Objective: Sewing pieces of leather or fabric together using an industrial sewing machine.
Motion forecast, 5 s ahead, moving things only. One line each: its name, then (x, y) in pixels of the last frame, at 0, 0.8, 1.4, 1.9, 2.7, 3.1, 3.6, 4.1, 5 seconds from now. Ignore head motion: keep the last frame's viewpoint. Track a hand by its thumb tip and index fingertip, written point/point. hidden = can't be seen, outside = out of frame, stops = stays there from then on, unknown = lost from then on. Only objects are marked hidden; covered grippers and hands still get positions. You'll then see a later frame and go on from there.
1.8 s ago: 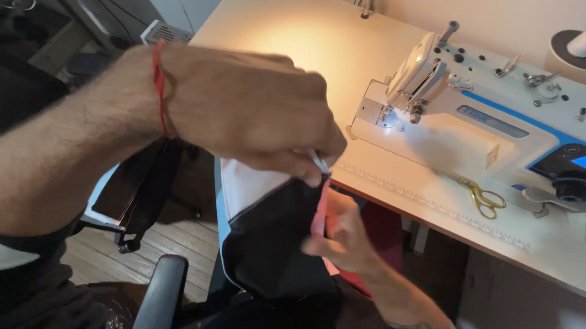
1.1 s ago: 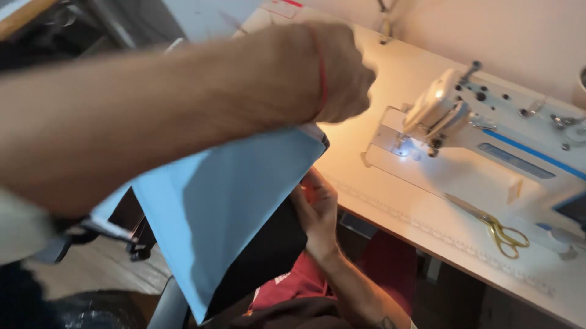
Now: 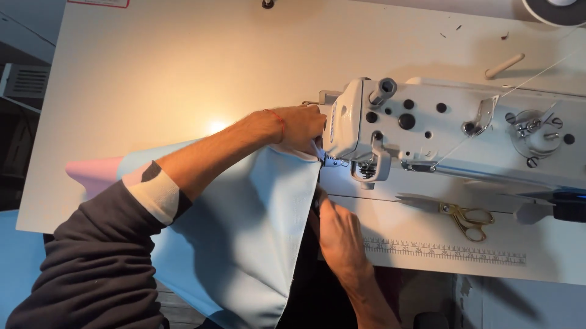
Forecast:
blue, pink and black fabric bag piece: (229, 219) (227, 210) (231, 207) (233, 203) (231, 201) (230, 202) (230, 202) (208, 196) (201, 221)
left hand: (317, 155)/(316, 146) (322, 154)/(334, 135) (326, 151)/(346, 125) (326, 151)/(346, 124) (327, 149)/(340, 127) (324, 149)/(342, 129) (329, 145)/(345, 126) (327, 247)/(336, 238) (312, 204)/(315, 186)
right hand: (325, 213)/(321, 194) (332, 216)/(333, 211) (332, 214)/(331, 188) (334, 210)/(335, 197) (332, 215)/(336, 212) (327, 212)/(331, 213) (329, 213)/(332, 209) (325, 215)/(328, 207) (324, 225)/(330, 197)

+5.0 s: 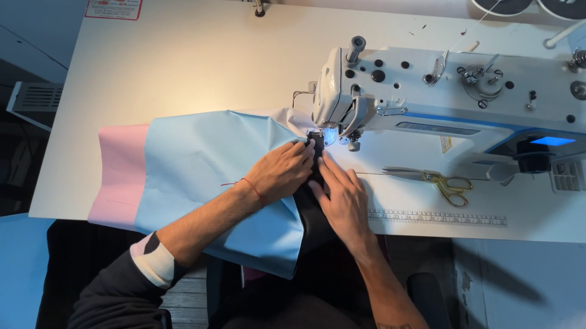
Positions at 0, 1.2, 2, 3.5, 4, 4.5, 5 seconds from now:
left hand: (303, 167)/(305, 153) (293, 164)/(307, 149) (295, 172)/(302, 152) stops
right hand: (314, 187)/(318, 163) (313, 194)/(324, 181) (316, 207)/(322, 211) (321, 207)/(317, 197) (456, 194)/(471, 187) (447, 191)/(498, 178) (438, 195)/(475, 183)

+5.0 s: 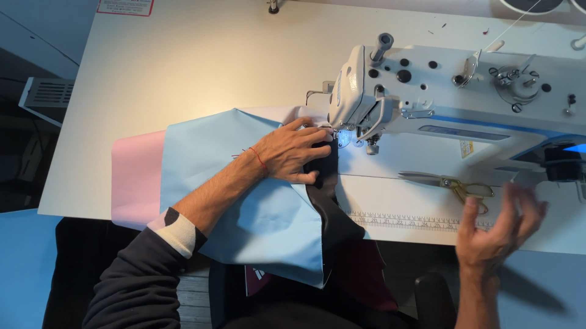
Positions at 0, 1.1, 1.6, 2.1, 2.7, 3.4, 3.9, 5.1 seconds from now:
blue, pink and black fabric bag piece: (227, 187) (233, 177) (229, 185) (244, 185) (252, 217) (252, 206) (244, 200) (252, 201)
left hand: (317, 174)/(316, 154) (302, 238)/(299, 208) (305, 307)/(317, 241) (143, 197)/(123, 178) (178, 201)/(168, 196) (383, 279)/(360, 244) (302, 281)/(336, 233) outside/(314, 310)
right hand: (467, 199)/(508, 187) (330, 253)/(324, 240) (319, 262)/(305, 255) (309, 258)/(306, 251) (341, 266)/(337, 260) (337, 259)/(338, 242) (350, 246)/(330, 246) (334, 296)/(328, 294)

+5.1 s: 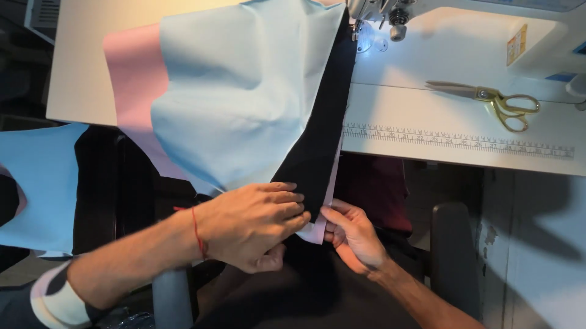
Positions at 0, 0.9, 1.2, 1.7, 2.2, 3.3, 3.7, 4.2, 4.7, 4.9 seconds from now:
blue, pink and black fabric bag piece: (238, 105) (238, 109) (241, 110) (237, 117) (232, 117) (227, 82) (225, 76) (226, 79) stops
left hand: (275, 244)/(301, 215) (281, 237)/(299, 221) (289, 234)/(297, 222) (286, 252)/(279, 247) (323, 161)/(305, 129) (324, 69)/(312, 14) (318, 68)/(309, 30) (316, 60)/(309, 29) (317, 54)/(307, 28) (316, 55)/(308, 29)
right hand: (326, 210)/(320, 209) (330, 209)/(318, 208) (332, 206)/(311, 199) (319, 208)/(317, 212) (321, 222)/(315, 200) (347, 105)/(348, 72) (331, 111)/(330, 85) (333, 113)/(331, 87) (333, 116)/(330, 85) (335, 116)/(334, 88)

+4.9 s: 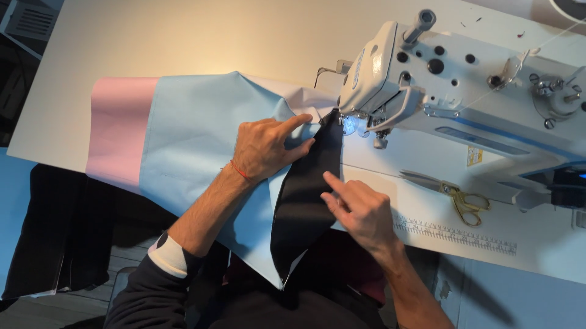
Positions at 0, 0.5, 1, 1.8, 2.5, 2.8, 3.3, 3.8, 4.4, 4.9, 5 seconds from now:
blue, pink and black fabric bag piece: (220, 159) (216, 161) (232, 179) (212, 222) (226, 194) (228, 195) (228, 194) (224, 199) (207, 234) (201, 232) (203, 237)
left hand: (311, 141)/(306, 119) (311, 143)/(306, 121) (282, 293)/(279, 260) (266, 322)/outside (282, 314)/(291, 311) (284, 323)/(286, 323) (286, 327)/(286, 323) outside outside outside outside
right hand: (322, 199)/(324, 175) (325, 289)/(323, 254) (323, 295)/(313, 278) (329, 324)/(308, 299) (323, 300)/(313, 289) (320, 294)/(308, 283) (317, 291)/(308, 283) (311, 298)/(305, 282) (314, 318)/(305, 295) (322, 306)/(319, 289) (328, 310)/(321, 291)

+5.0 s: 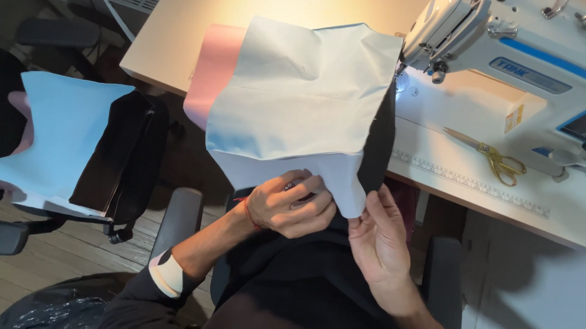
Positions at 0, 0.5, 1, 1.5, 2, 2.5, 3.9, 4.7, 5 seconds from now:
blue, pink and black fabric bag piece: (295, 110) (291, 113) (292, 110) (299, 113) (304, 118) (294, 112) (290, 107) stops
left hand: (332, 205)/(331, 200) (340, 214)/(337, 212) (330, 207)/(317, 203) (377, 209)/(368, 192) (383, 178)/(362, 138) (357, 143)/(368, 125) (342, 157)/(369, 133) (340, 159)/(373, 135) (344, 160)/(376, 135)
right hand: (377, 196)/(371, 184) (375, 200)/(371, 190) (367, 205)/(368, 193) (342, 226)/(343, 207) (355, 204)/(342, 205) (338, 210)/(337, 201) (339, 192)/(340, 183) (346, 191)/(342, 185) (364, 186)/(356, 191)

